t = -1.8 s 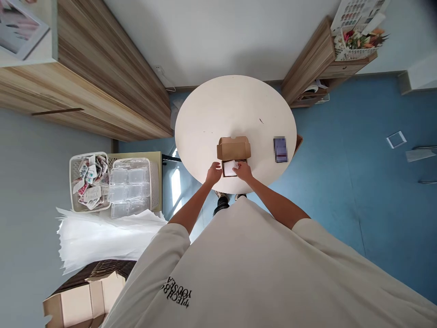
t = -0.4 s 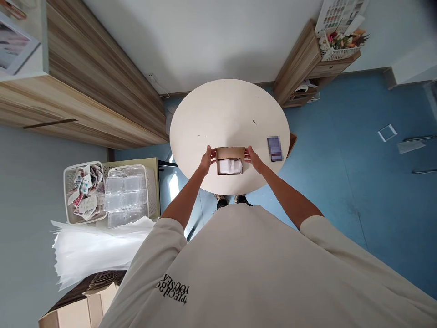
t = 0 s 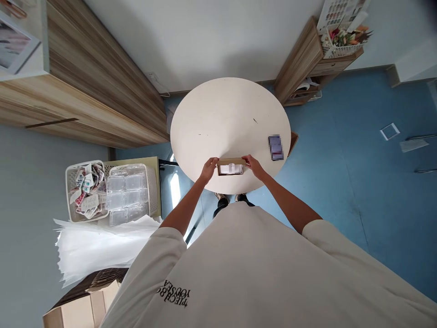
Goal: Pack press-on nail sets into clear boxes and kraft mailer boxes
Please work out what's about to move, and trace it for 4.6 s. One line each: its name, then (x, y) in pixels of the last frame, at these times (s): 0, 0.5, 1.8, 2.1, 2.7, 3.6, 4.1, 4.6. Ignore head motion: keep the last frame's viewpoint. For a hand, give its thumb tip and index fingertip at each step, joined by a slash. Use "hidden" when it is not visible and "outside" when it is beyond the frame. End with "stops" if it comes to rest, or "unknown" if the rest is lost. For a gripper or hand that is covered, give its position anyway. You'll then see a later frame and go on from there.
left hand: (217, 158)/(220, 160) (219, 166)/(220, 164) (223, 177)/(222, 169) (222, 178)/(221, 168) (224, 167)/(221, 159) (222, 162)/(222, 160) stops
right hand: (248, 153)/(240, 158) (245, 160)/(240, 162) (239, 175)/(244, 169) (240, 176)/(243, 172) (238, 171)/(240, 158) (243, 161)/(241, 154) stops

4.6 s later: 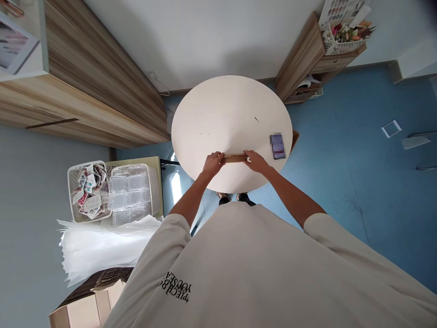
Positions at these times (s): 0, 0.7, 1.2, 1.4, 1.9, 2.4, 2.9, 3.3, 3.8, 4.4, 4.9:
kraft mailer box: (235, 159) (234, 158) (231, 160) (231, 161) (231, 162) (252, 143) (309, 135) (322, 131) (315, 132) hidden hidden
left hand: (223, 163)/(225, 155) (225, 170)/(224, 152) (222, 175)/(223, 163) (221, 178)/(223, 165) (222, 175)/(222, 163) (243, 160)/(244, 147) (298, 148)/(302, 137) (312, 145)/(315, 134) (292, 144)/(293, 135) (252, 154)/(252, 143) (212, 168)/(208, 157)
right hand: (245, 160)/(243, 152) (240, 167)/(244, 152) (241, 167)/(240, 161) (240, 172)/(240, 163) (240, 170)/(240, 165) (261, 154)/(261, 147) (316, 146)/(315, 142) (326, 148)/(325, 144) (309, 143)/(304, 140) (272, 146)/(267, 144) (230, 157)/(225, 155)

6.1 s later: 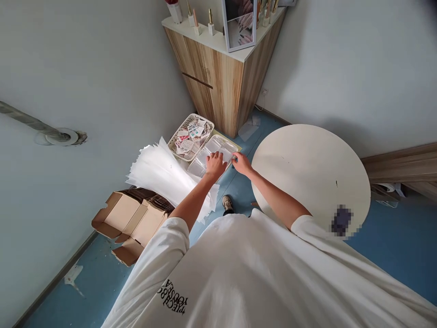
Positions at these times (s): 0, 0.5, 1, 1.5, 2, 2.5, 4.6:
clear plastic box: (226, 156) (227, 156) (252, 161) (297, 187) (302, 197) (301, 200) (301, 189)
left hand: (227, 163)/(226, 156) (227, 163)/(223, 154) (250, 168)/(253, 159) (291, 193)/(295, 182) (294, 206)/(297, 197) (296, 206)/(296, 194) (299, 192)/(296, 182)
right hand: (232, 160)/(230, 155) (232, 158)/(230, 154) (258, 161)/(257, 162) (300, 190)/(301, 187) (303, 203)/(306, 200) (306, 207)/(304, 199) (308, 195)/(302, 191)

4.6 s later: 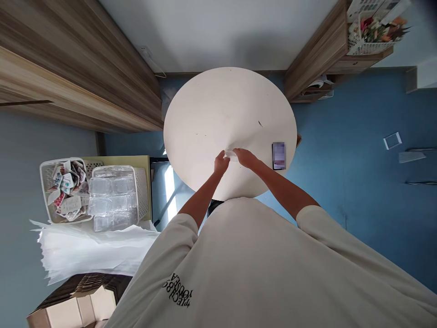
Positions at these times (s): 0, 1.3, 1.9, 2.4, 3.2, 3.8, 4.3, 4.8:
purple press-on nail set card: hidden hidden hidden (44, 215) (36, 201) (182, 160) (232, 168) (227, 171)
left hand: (229, 159)/(224, 149) (221, 171)/(219, 162) (166, 173)/(167, 164) (80, 198)/(82, 193) (68, 187)/(78, 186) (185, 156)/(188, 155) (220, 171)/(220, 163) (220, 174)/(222, 165)
right hand: (238, 157)/(233, 155) (239, 157)/(234, 154) (189, 163)/(183, 164) (107, 188)/(102, 191) (88, 180)/(91, 171) (199, 151)/(200, 146) (237, 164)/(235, 161) (234, 167)/(231, 164)

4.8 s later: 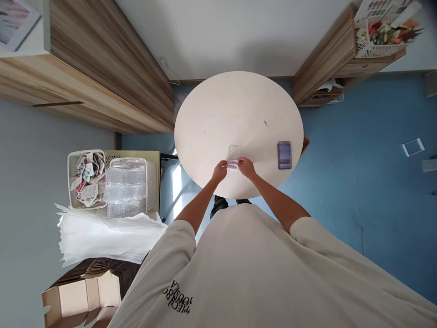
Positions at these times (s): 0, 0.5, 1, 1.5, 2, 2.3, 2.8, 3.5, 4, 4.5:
purple press-on nail set card: (232, 166) (233, 161) (233, 161) (234, 155) stops
left hand: (225, 170)/(228, 163) (225, 161)/(226, 152) (226, 156)/(227, 144) (224, 158)/(229, 147) (224, 166)/(227, 156) (223, 167)/(228, 158) (225, 171)/(232, 165) (220, 166)/(225, 160) (198, 182)/(201, 172) (140, 230)/(140, 217)
right hand: (239, 164)/(236, 162) (243, 157)/(240, 153) (239, 151)/(240, 144) (239, 154)/(239, 146) (239, 165)/(238, 159) (241, 166)/(237, 159) (240, 170)/(234, 164) (244, 163)/(238, 161) (214, 170)/(209, 170) (155, 214)/(151, 214)

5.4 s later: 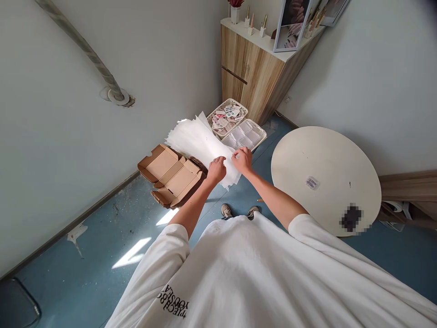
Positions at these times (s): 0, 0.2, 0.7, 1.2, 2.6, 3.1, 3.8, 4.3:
white foam wrapping sheet: (205, 145) (212, 144) (262, 147) (298, 156) (327, 164) (337, 172) (327, 169) (327, 169)
left hand: (222, 166)/(228, 159) (229, 163)/(233, 154) (270, 163)/(272, 154) (301, 172)/(302, 164) (301, 175)/(305, 169) (306, 186)/(314, 178) (305, 180)/(309, 171) (308, 186)/(315, 181)
right hand: (234, 155)/(234, 156) (248, 147)/(247, 149) (305, 157)/(306, 159) (333, 176)/(334, 176) (321, 185)/(320, 181) (327, 198)/(326, 193) (312, 197)/(311, 190) (315, 204)/(310, 197)

